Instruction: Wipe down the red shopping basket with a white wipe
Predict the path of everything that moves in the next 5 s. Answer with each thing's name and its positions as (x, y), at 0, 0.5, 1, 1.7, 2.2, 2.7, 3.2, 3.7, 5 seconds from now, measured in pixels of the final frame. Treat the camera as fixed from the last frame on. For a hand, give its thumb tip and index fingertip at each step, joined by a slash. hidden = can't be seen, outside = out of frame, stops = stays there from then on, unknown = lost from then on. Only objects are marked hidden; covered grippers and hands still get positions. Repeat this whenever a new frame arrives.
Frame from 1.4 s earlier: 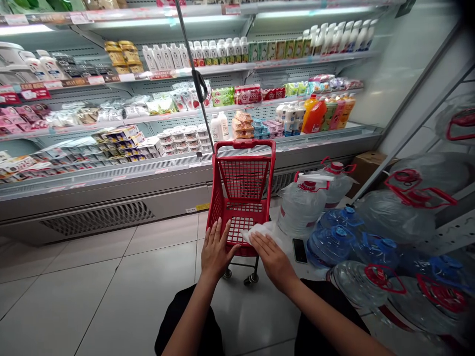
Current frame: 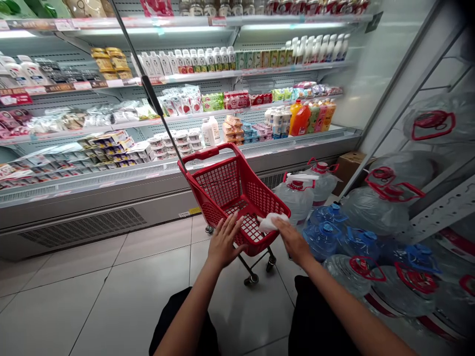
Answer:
red wheeled shopping basket: (235, 201) (232, 199) (231, 202) (236, 203) (239, 204) (239, 203) (236, 200) (238, 197) (245, 200)
white wipe: (272, 222) (267, 231) (282, 211) (287, 221) (280, 236) (274, 241) (288, 213) (279, 223) (261, 211)
left hand: (246, 245)/(245, 220) (245, 244)/(248, 220) (244, 249)/(249, 226) (244, 250)/(246, 227) (248, 252)/(247, 229) (248, 251)/(247, 229) (250, 246)/(253, 223) (235, 231)/(241, 210) (235, 229)/(239, 205)
right hand: (285, 233)/(273, 218) (278, 249)/(261, 237) (298, 222)/(282, 210) (305, 238)/(286, 222) (295, 251)/(278, 237) (284, 259)/(265, 250) (299, 228)/(286, 214) (294, 237)/(277, 225) (260, 225)/(252, 207)

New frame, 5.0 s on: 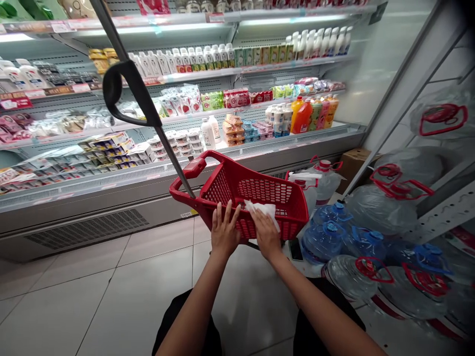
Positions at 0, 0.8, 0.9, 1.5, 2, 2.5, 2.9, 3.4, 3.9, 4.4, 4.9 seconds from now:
white wipe: (263, 213) (236, 208) (227, 207) (255, 211) (231, 206) (240, 208) (271, 214) (248, 212) (263, 214) (285, 217) (263, 216)
left hand: (236, 231)/(240, 207) (217, 221)/(219, 197) (215, 218)/(217, 195) (211, 221)/(214, 195) (214, 219)/(218, 197) (225, 224)/(227, 201) (217, 223)/(217, 199) (230, 230)/(233, 206) (234, 234)/(236, 209) (228, 230)/(230, 208) (226, 231)/(230, 209)
right hand: (262, 227)/(253, 209) (234, 221)/(222, 205) (221, 217)/(210, 203) (257, 226)/(243, 210) (230, 222)/(218, 207) (241, 222)/(230, 205) (274, 230)/(261, 214) (253, 225)/(241, 209) (263, 230)/(252, 211) (296, 235)/(285, 217) (272, 232)/(257, 216)

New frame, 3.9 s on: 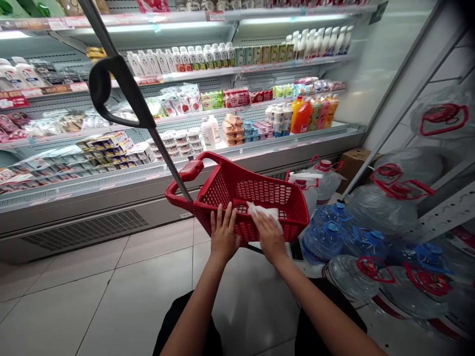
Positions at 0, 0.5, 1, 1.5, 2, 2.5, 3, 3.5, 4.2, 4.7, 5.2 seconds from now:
red wheeled shopping basket: (243, 201) (239, 200) (240, 202) (235, 203) (225, 206) (228, 207) (235, 202) (241, 203) (242, 203) (243, 201) (238, 202)
white wipe: (264, 215) (286, 217) (265, 217) (277, 228) (276, 220) (290, 204) (252, 246) (279, 233) (267, 239) (245, 242) (257, 239)
left hand: (234, 234)/(237, 209) (229, 231)/(231, 208) (227, 232)/(231, 209) (247, 229)/(241, 210) (240, 232)/(226, 216) (238, 237)/(228, 216) (230, 233)/(226, 216) (247, 238)/(242, 220) (241, 241)/(236, 221) (242, 242)/(235, 220) (246, 243)/(237, 222)
right hand: (264, 230)/(253, 211) (298, 236)/(287, 217) (273, 232)/(258, 217) (289, 252)/(275, 232) (293, 230)/(277, 218) (307, 222)/(296, 202) (258, 269)/(240, 255) (285, 250)/(271, 234) (286, 254)/(266, 245) (260, 261)/(243, 252) (273, 261)/(254, 251)

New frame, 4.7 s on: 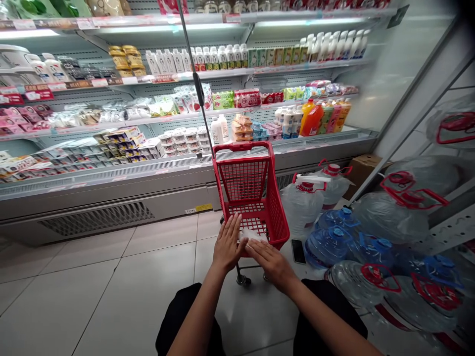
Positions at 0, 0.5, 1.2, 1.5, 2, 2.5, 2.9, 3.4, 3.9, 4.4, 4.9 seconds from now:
red wheeled shopping basket: (250, 199) (245, 199) (238, 203) (236, 206) (242, 204) (249, 201) (248, 204) (242, 205) stops
white wipe: (250, 238) (262, 236) (257, 222) (230, 247) (257, 205) (267, 207) (254, 216) (287, 191) (293, 184) (280, 194) (288, 187)
left hand: (247, 238)/(242, 216) (251, 239)/(244, 218) (235, 245)/(228, 225) (219, 238)/(207, 221) (224, 242)/(215, 222) (232, 242)/(224, 221) (246, 241)/(233, 219) (238, 236)/(229, 216) (253, 235)/(251, 215) stops
right hand: (264, 258)/(248, 247) (277, 258)/(259, 246) (269, 227)/(254, 222) (251, 256)/(234, 253) (270, 218)/(256, 208) (276, 218)/(260, 210) (260, 231)/(247, 218) (298, 210)/(282, 196) (311, 200)/(294, 187) (301, 212)/(281, 200) (287, 207)/(272, 192)

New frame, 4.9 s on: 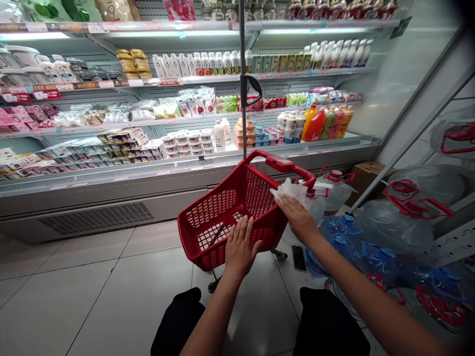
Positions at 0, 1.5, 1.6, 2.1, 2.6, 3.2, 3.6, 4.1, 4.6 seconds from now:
white wipe: (290, 193) (263, 210) (266, 205) (261, 208) (244, 227) (249, 217) (251, 216) (245, 220) (254, 205)
left hand: (257, 240)/(251, 218) (239, 243)/(238, 222) (232, 245)/(231, 225) (232, 247)/(228, 226) (234, 250)/(230, 228) (235, 248)/(231, 226) (236, 251)/(231, 228) (233, 252)/(230, 231) (227, 250)/(223, 231)
right hand: (288, 212)/(273, 197) (274, 220)/(259, 211) (275, 215)/(261, 205) (274, 219)/(258, 210) (255, 242)/(238, 231) (259, 230)/(244, 218) (264, 228)/(248, 218) (260, 235)/(244, 225) (260, 222)/(247, 207)

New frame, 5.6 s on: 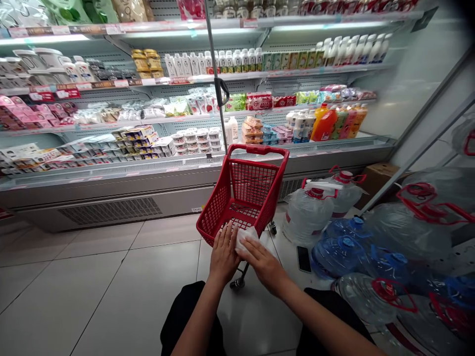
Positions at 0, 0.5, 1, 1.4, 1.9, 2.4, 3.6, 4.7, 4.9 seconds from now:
red wheeled shopping basket: (242, 201) (243, 200) (252, 196) (254, 195) (252, 194) (250, 196) (246, 200) (253, 206) (255, 208)
white wipe: (247, 239) (261, 227) (274, 224) (276, 224) (290, 219) (295, 217) (283, 220) (282, 218) (248, 214)
left hand: (242, 247)/(238, 225) (236, 243)/(232, 221) (241, 241)/(250, 221) (250, 247)/(251, 223) (242, 239)/(249, 226) (260, 256)/(266, 233) (264, 239)/(268, 214) (231, 229)/(237, 206) (231, 227)/(236, 203)
right hand: (256, 256)/(238, 247) (274, 247)/(259, 232) (284, 244)/(270, 227) (277, 245)/(266, 227) (300, 240)/(286, 223) (297, 237)/(288, 218) (288, 239)/(280, 220) (283, 236)/(275, 216) (249, 229)/(240, 211)

